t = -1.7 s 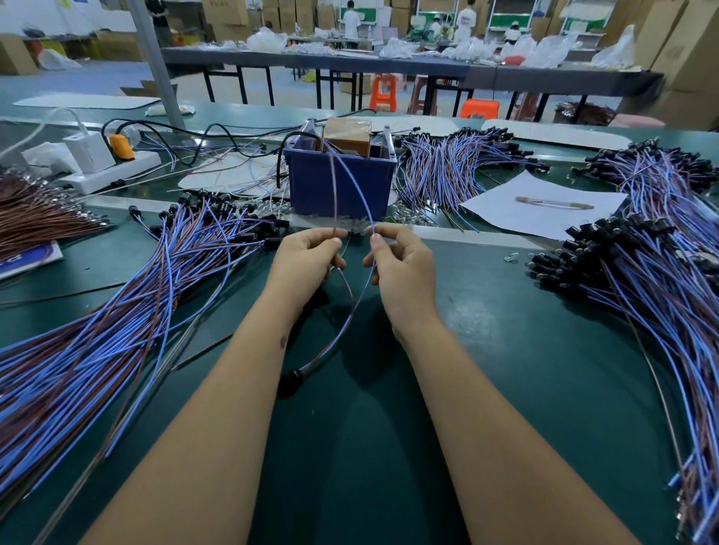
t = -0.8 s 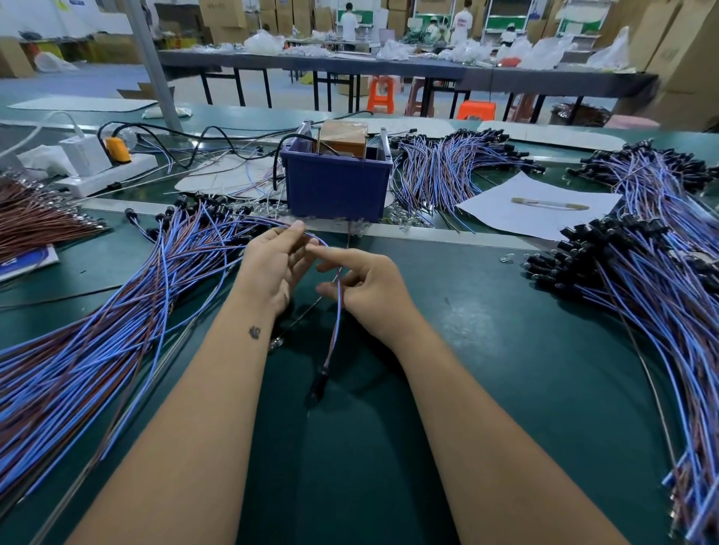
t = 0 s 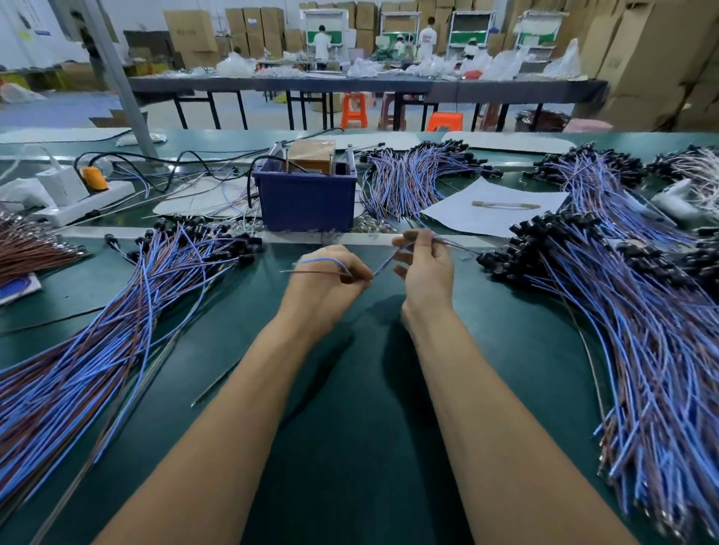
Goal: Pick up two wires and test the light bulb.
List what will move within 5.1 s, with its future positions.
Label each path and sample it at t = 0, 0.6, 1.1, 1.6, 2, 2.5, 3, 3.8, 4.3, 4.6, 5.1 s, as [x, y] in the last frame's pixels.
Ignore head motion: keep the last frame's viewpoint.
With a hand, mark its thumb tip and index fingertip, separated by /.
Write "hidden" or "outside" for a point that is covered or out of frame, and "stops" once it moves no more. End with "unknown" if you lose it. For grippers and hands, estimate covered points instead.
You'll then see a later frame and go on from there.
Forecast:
small bulb socket with blue and brown wires: [388, 260] [623, 317] hidden hidden hidden hidden hidden hidden hidden hidden hidden
small bulb socket with blue and brown wires: hidden hidden hidden hidden hidden [218, 273] [284, 254] [362, 273] [349, 271] [350, 280] [375, 289]
left hand: [361, 283]/[371, 281] [603, 351]/[660, 347] [432, 293]/[451, 274] [273, 278]/[276, 268] [203, 286]/[193, 250] [255, 264]/[246, 240] [311, 241]/[320, 234] [329, 283]/[354, 274] [329, 251]/[343, 255] [338, 254]/[352, 254] [283, 257]/[301, 248]
right hand: [422, 231]/[403, 235] [613, 248]/[604, 248] [478, 241]/[487, 211] [311, 275]/[317, 261] [322, 271]/[320, 267] [324, 271]/[318, 273] [336, 262]/[320, 264] [347, 251]/[336, 248] [329, 271]/[323, 280] [347, 244]/[327, 263] [387, 241]/[376, 242]

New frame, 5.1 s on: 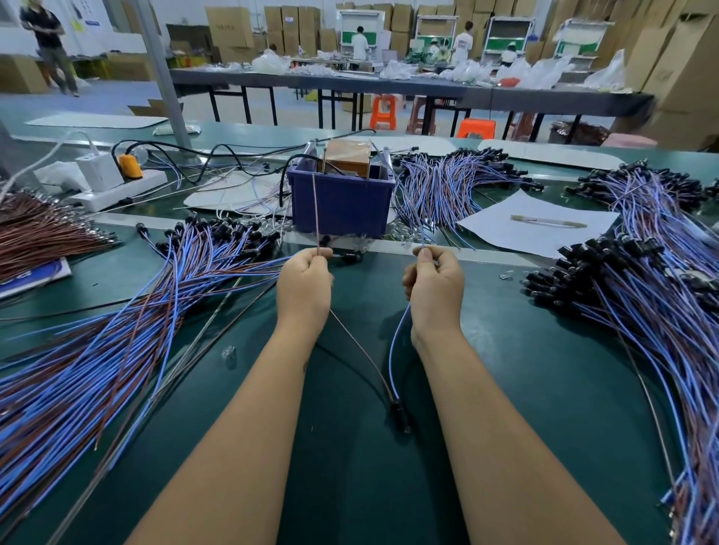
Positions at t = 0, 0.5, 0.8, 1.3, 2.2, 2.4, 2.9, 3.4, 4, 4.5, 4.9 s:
small bulb socket with blue and brown wires: [409, 305] [404, 297] [398, 299] [397, 300] [397, 300] [397, 300] [395, 291] [352, 288] [351, 270] [379, 249] [395, 304]
left hand: [314, 261]/[334, 254] [320, 248]/[325, 237] [313, 249]/[317, 237] [313, 248]/[319, 235] [313, 249]/[318, 235] [313, 249]/[318, 234] [331, 244]/[337, 237] [340, 251]/[349, 254] [314, 241]/[308, 245] [315, 241]/[300, 238] [360, 260]/[347, 237]
right hand: [426, 253]/[414, 254] [417, 255]/[409, 258] [415, 254]/[407, 258] [413, 253]/[405, 256] [412, 253]/[402, 255] [412, 253]/[403, 254] [403, 243]/[393, 242] [355, 289]/[340, 247] [336, 290]/[324, 257] [423, 240]/[405, 240] [444, 252]/[423, 274]

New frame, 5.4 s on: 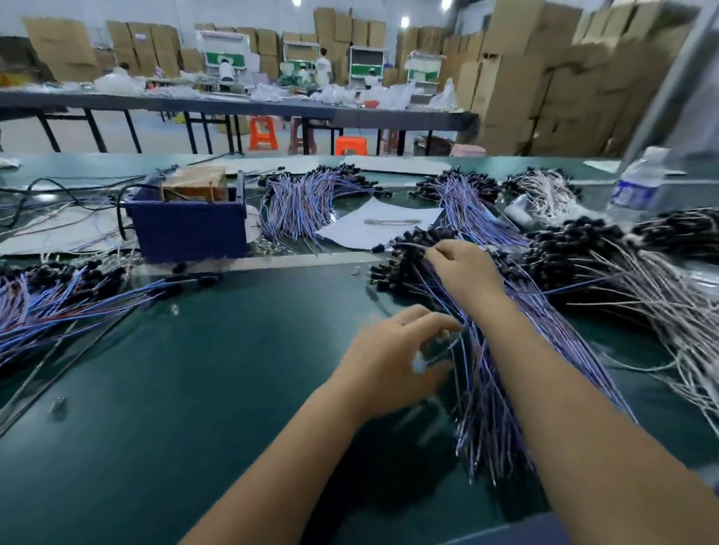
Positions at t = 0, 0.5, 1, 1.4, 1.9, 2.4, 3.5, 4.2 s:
small bulb socket with blue and brown wires: hidden hidden hidden [99, 313] [94, 305] [166, 290] [234, 307] [170, 317]
left hand: [449, 360]/[462, 327] [362, 342]/[398, 285] [210, 305]/[210, 280] [139, 302]/[138, 291] [137, 287]/[141, 283] [207, 271]/[208, 267] [227, 291]/[229, 293] [157, 294]/[164, 286]
right hand: [430, 247]/[428, 264] [460, 264]/[470, 263] [260, 286]/[270, 269] [217, 296]/[212, 292] [201, 303]/[183, 311] [204, 279]/[190, 287] [216, 279]/[208, 276] [258, 264]/[247, 258]

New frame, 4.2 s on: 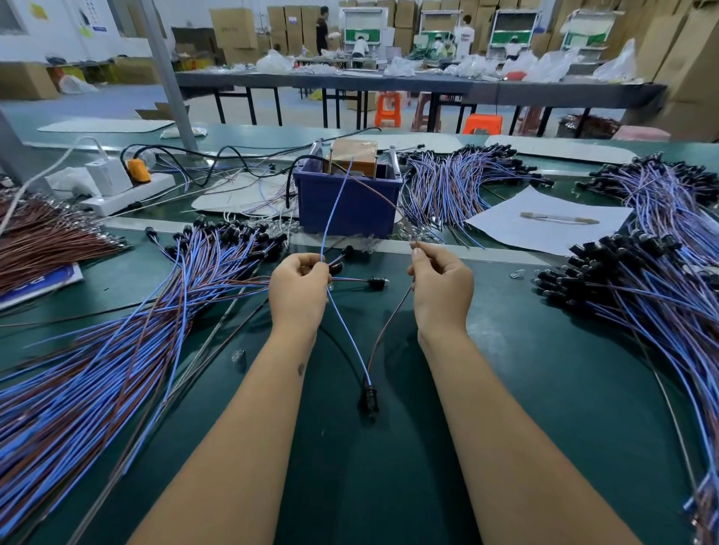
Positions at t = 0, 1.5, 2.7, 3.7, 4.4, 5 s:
small bulb socket with blue and brown wires: [328, 292] [334, 299] [351, 280] [564, 365] hidden hidden
small bulb socket with blue and brown wires: [275, 284] [275, 284] [275, 284] [275, 284] [275, 284] [292, 280]
left hand: [319, 267]/[327, 261] [327, 272]/[340, 262] [321, 250]/[330, 256] [573, 360]/[585, 365] [588, 368]/[588, 360] [353, 278]/[346, 276]
right hand: [417, 251]/[408, 244] [401, 257]/[393, 252] [334, 284]/[330, 255] [555, 256]/[543, 287] [585, 268]/[595, 244] [376, 291]/[368, 277]

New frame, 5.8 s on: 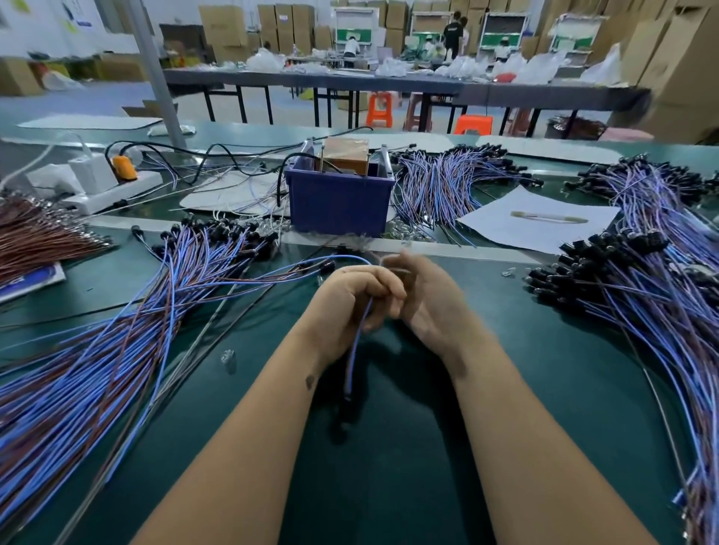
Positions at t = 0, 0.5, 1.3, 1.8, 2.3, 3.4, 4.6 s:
small bulb socket with blue and brown wires: [372, 287] [415, 281] [380, 285] [335, 293] [330, 297] [321, 296] [320, 297]
left hand: [384, 294]/[407, 301] [383, 275]/[392, 282] [381, 261]/[382, 256] [324, 257]/[329, 250] [328, 262]/[336, 248] [309, 261]/[322, 252] [308, 263]/[323, 253]
right hand: [397, 249]/[379, 264] [410, 251]/[407, 248] [377, 263]/[375, 254] [401, 259]/[395, 255] [385, 260]/[379, 256] [381, 262]/[375, 256] [381, 261]/[373, 254]

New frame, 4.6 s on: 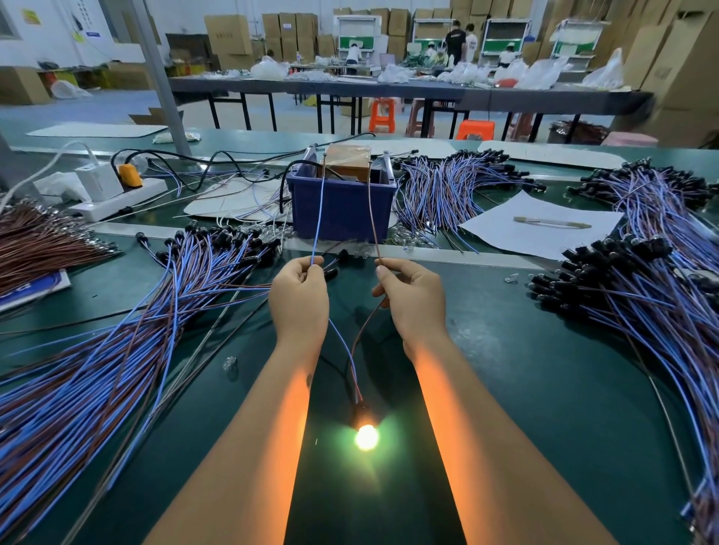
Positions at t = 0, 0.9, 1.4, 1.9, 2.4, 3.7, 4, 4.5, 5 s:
small bulb socket with blue and brown wires: [322, 303] [342, 282] [359, 257] [421, 260] outside hidden hidden hidden hidden
small bulb socket with blue and brown wires: hidden hidden hidden hidden hidden [256, 299] [273, 267] [385, 287] [395, 302]
left hand: [311, 270]/[325, 259] [319, 252]/[327, 258] [306, 250]/[315, 257] [376, 267]/[382, 276] outside [297, 280]/[301, 267] [304, 254]/[309, 244] [409, 284]/[411, 323] [383, 275]/[383, 279]
right hand: [383, 268]/[375, 260] [365, 273]/[348, 249] [394, 240]/[370, 233] [492, 238]/[469, 243] [670, 284]/[676, 306] [367, 291]/[364, 288] [374, 279]/[360, 286] [385, 257]/[368, 258] [386, 267]/[427, 237]

